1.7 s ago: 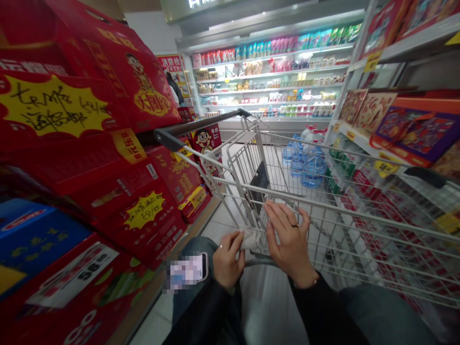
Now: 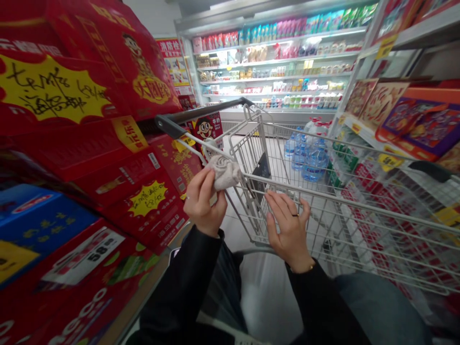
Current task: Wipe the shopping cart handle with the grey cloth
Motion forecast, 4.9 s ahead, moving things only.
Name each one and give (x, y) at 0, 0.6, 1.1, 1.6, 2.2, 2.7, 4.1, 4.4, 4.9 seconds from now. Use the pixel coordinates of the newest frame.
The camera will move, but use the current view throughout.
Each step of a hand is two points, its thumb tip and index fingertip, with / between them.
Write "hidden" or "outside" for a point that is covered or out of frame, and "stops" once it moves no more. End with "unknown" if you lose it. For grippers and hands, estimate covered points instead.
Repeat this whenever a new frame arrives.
grey cloth: (224, 172) (226, 168) (227, 164) (223, 167) (235, 183) (240, 189) (267, 240) (267, 239) (266, 235)
left hand: (219, 191)/(217, 176) (220, 186)/(219, 170) (219, 184)/(218, 164) (217, 187)/(216, 168) (226, 199)/(228, 183) (233, 204)/(234, 189) (260, 242)/(269, 232) stops

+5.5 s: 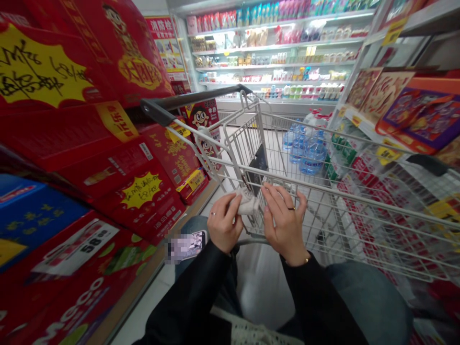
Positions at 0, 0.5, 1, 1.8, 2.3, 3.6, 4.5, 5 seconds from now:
grey cloth: (247, 203) (242, 194) (236, 185) (233, 185) (226, 176) (205, 153) (212, 174) (212, 178)
left hand: (237, 216)/(244, 201) (232, 205)/(237, 190) (226, 198)/(229, 181) (222, 195)/(224, 179) (216, 189)/(218, 171) (200, 174)/(196, 152) (202, 186)/(204, 168) (203, 189)/(204, 173)

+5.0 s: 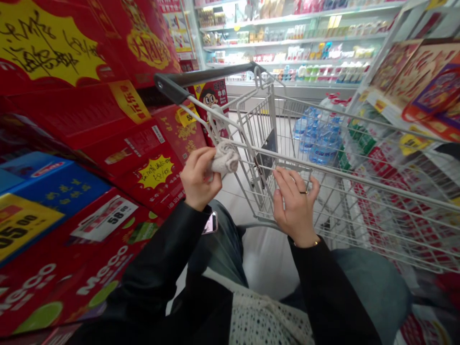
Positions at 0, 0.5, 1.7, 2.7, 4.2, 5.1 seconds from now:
grey cloth: (225, 158) (249, 190) (257, 214) (258, 194) (270, 217) (270, 214)
left hand: (216, 169)/(217, 152) (235, 196)/(243, 182) (249, 221)/(256, 209) (246, 205)/(252, 191) (260, 220)/(269, 209) (260, 220)/(267, 208)

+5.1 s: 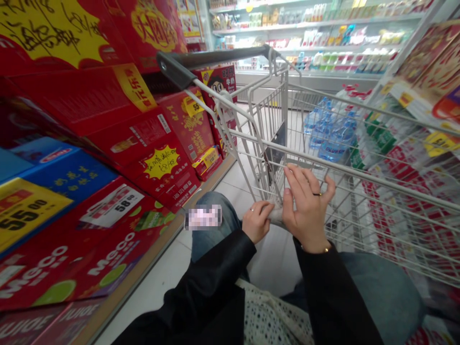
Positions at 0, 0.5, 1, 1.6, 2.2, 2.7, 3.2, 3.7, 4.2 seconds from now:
grey cloth: (276, 212) (275, 204) (273, 198) (274, 191) (273, 182) (267, 171) (256, 154) (254, 147) (249, 147)
left hand: (265, 217)/(273, 206) (264, 209)/(273, 199) (264, 205)/(271, 191) (264, 200)/(272, 185) (259, 189)/(265, 173) (254, 179)/(256, 160) (245, 165)/(246, 143) (239, 157)/(240, 133) (235, 159)/(237, 138)

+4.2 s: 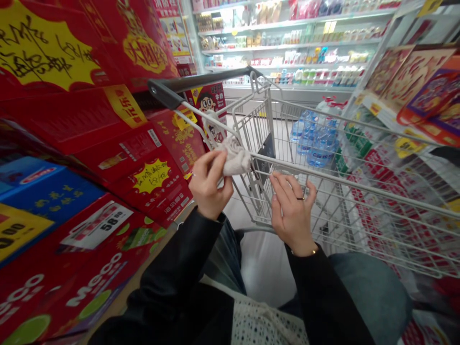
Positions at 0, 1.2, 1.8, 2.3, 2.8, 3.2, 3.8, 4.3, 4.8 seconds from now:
grey cloth: (235, 160) (252, 198) (255, 199) (259, 209) (264, 214) (263, 210) (268, 221) (268, 219) (267, 216)
left hand: (223, 171)/(224, 152) (238, 203)/(245, 188) (241, 203)/(247, 188) (247, 215)/(254, 202) (253, 221)/(261, 208) (251, 219)/(259, 207) (256, 227)/(265, 217) (257, 225)/(265, 214) (256, 225)/(264, 213)

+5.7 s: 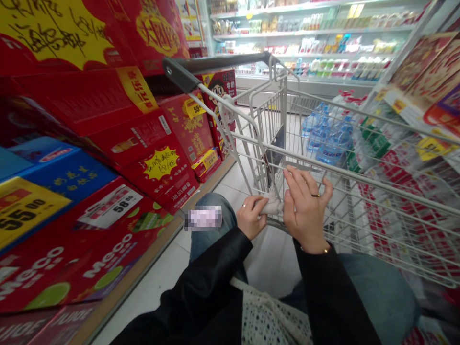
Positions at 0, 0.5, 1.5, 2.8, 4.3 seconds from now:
grey cloth: (272, 204) (271, 202) (268, 189) (261, 170) (161, 77)
left hand: (261, 214)/(269, 202) (260, 211)/(267, 199) (257, 198)/(262, 183) (251, 180)/(256, 163) (177, 97)/(154, 75)

